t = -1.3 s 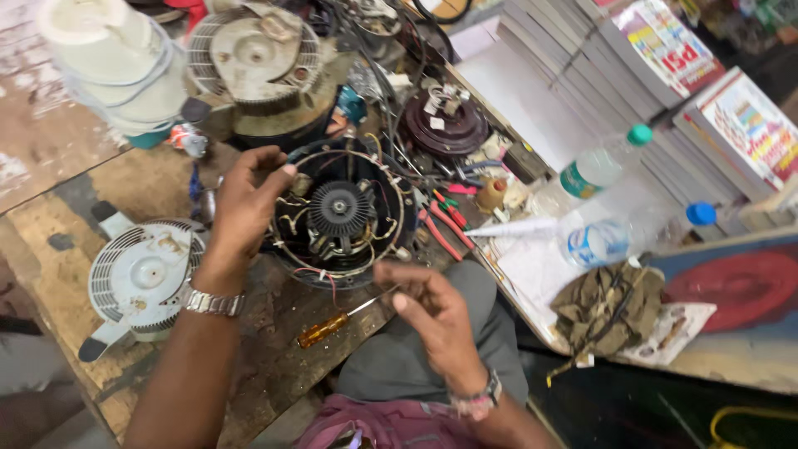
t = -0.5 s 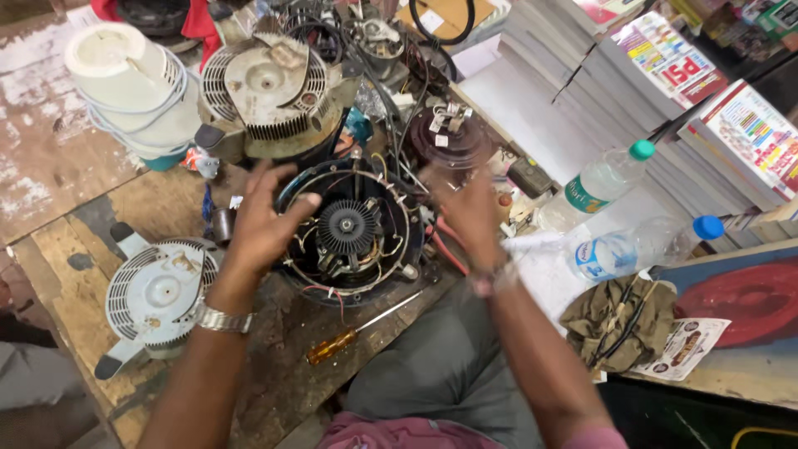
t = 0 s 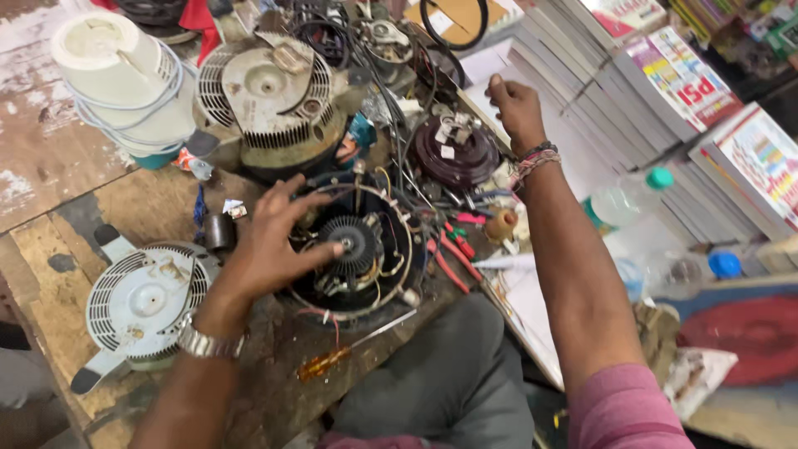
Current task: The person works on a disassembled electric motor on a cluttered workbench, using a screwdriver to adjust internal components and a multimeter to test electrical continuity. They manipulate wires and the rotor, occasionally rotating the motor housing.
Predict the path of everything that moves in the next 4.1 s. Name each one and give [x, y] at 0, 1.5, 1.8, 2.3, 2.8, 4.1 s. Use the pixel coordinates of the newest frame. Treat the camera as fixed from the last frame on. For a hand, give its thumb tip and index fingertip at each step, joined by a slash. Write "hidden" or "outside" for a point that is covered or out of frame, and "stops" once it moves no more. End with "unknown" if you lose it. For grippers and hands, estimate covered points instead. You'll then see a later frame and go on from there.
black open motor housing with rotor and wiring: [348, 249] [349, 245] [348, 252] [346, 257] [346, 255] [326, 237]
small dark piece of sandpaper: hidden [455, 65] [471, 112] [423, 216] [416, 235] [364, 245]
left hand: [337, 250]/[326, 194] [332, 239]/[308, 189] [331, 234]/[309, 186] [345, 273]/[343, 214] [352, 269]/[315, 238] [326, 270]/[327, 199]
right hand: [490, 72]/[484, 88] [471, 47]/[467, 66] [486, 121]/[488, 121] [437, 215]/[432, 201] [427, 226]/[419, 212] [375, 241]/[372, 227]

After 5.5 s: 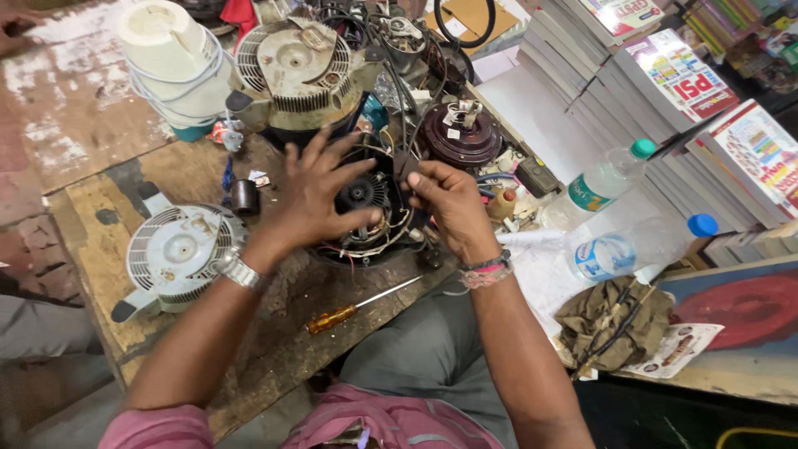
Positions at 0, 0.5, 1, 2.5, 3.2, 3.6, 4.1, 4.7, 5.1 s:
small dark piece of sandpaper: [405, 166] [390, 184] [391, 182] [398, 189] [402, 186] [408, 183] hidden hidden hidden
left hand: [374, 218]/[370, 161] [382, 180]/[386, 159] [380, 172]/[381, 155] [393, 181]/[395, 162] [390, 182]/[395, 179] [375, 209]/[368, 166] [349, 224]/[362, 180] stops
right hand: [414, 177]/[407, 168] [400, 202]/[401, 191] [404, 199]/[411, 190] [403, 197]/[401, 176] [399, 193]/[401, 173] [410, 185]/[412, 174] [387, 207]/[390, 202] [380, 217]/[382, 208] [388, 221]/[378, 214]

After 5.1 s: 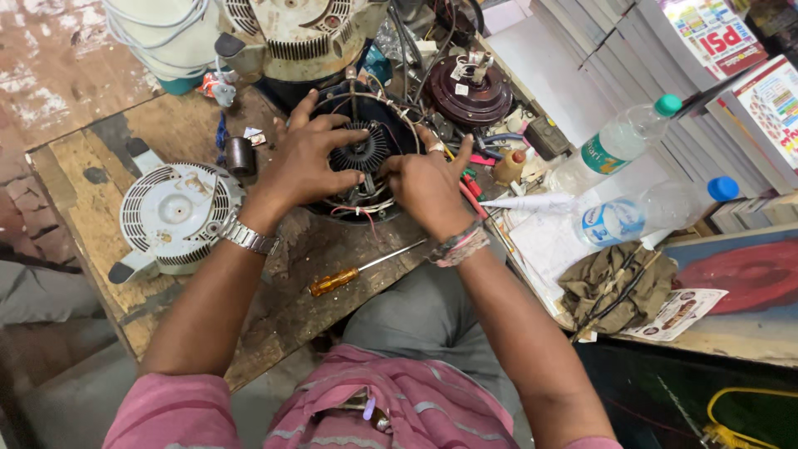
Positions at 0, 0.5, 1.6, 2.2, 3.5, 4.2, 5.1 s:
black open motor housing with rotor and wiring: [358, 152] [358, 151] [361, 151] [360, 147] [373, 151] [368, 163] [375, 154]
left hand: [358, 184]/[364, 138] [365, 175]/[353, 140] [326, 130]/[302, 111] [344, 138]/[314, 112] [366, 104]/[352, 75] [364, 188]/[377, 113] [351, 111]/[343, 87]
right hand: [394, 181]/[383, 173] [394, 176]/[387, 169] [459, 212]/[459, 207] [462, 193]/[473, 168] [460, 195]/[464, 178] [460, 195]/[464, 175] [406, 221]/[430, 202]

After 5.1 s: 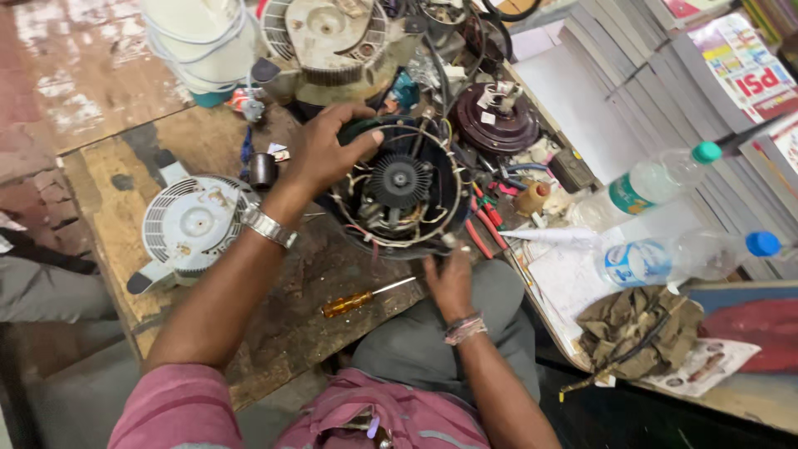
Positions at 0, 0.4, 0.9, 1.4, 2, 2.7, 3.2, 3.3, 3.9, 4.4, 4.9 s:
black open motor housing with rotor and wiring: [399, 185] [420, 181] [412, 183] [413, 181] [419, 181] [417, 183] stops
left hand: [378, 141]/[371, 115] [396, 173]/[383, 151] [338, 192]/[338, 180] [341, 205]/[363, 196] [338, 188]/[371, 192] [342, 193]/[352, 190] [365, 177]/[360, 149] [366, 184]/[364, 166] [373, 204]/[371, 192] [373, 188]/[367, 191] [367, 178]/[368, 165]
right hand: [424, 249]/[449, 232] [470, 230]/[472, 206] [460, 248]/[470, 232] [458, 246]/[462, 232] [464, 243]/[471, 222] [461, 244]/[468, 224] [460, 243]/[468, 226] [459, 243]/[468, 224] [459, 243]/[463, 229] stops

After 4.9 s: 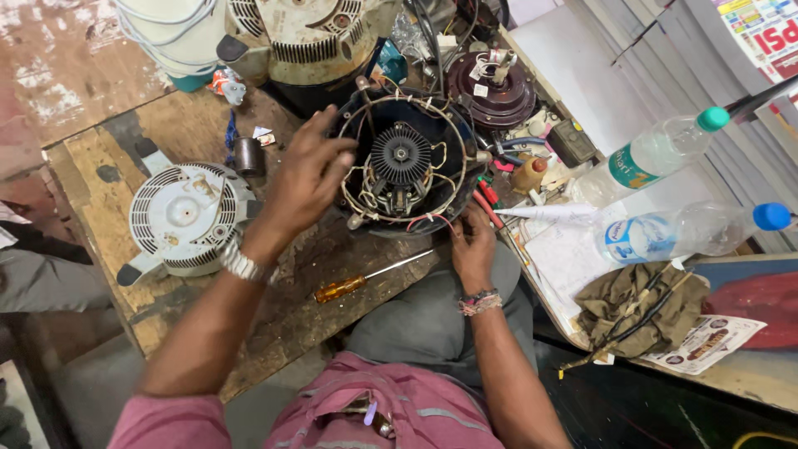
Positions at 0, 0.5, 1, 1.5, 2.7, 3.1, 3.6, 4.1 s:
black open motor housing with rotor and wiring: [401, 161] [401, 161] [397, 163] [393, 157] stops
left hand: [349, 158]/[351, 145] [346, 220]/[307, 180] [369, 218]/[317, 181] [326, 174]/[305, 127] [275, 222]/[153, 224] [266, 227]/[154, 240] [298, 217]/[185, 241] [429, 151]/[417, 144]
right hand: [456, 220]/[458, 210] [456, 224]/[455, 210] [450, 222]/[453, 210] [451, 220]/[453, 207] [455, 219]/[462, 197] [455, 219]/[465, 200] [456, 220]/[467, 200] [457, 215]/[468, 193]

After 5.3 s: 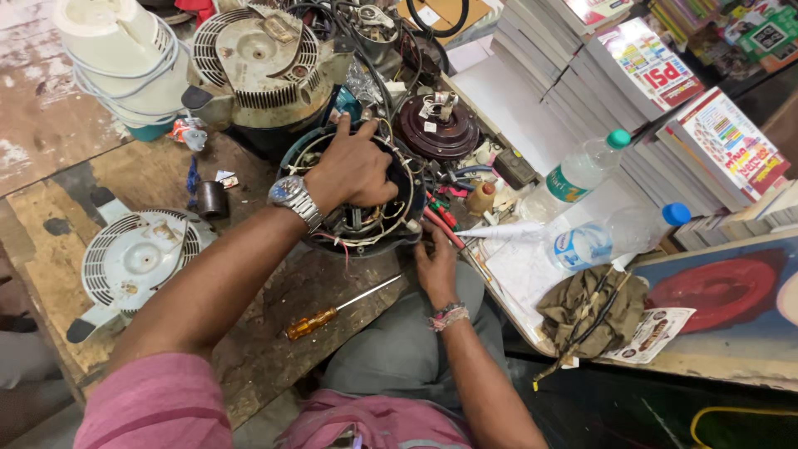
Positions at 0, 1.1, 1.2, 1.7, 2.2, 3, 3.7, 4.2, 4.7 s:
left hand: [388, 186]/[371, 170] [388, 198]/[389, 161] [388, 196]/[387, 162] [388, 195]/[385, 160] [387, 197]/[380, 164] [19, 138]/[137, 72] outside/[75, 130] [331, 266]/[336, 224] [344, 253]/[338, 246]
right hand: [418, 241]/[423, 222] [418, 244]/[417, 230] [418, 244]/[420, 229] [417, 243]/[417, 230] [417, 242]/[417, 230] [453, 224]/[456, 208] [507, 241]/[473, 212] [438, 237]/[433, 228] [431, 238]/[426, 229]

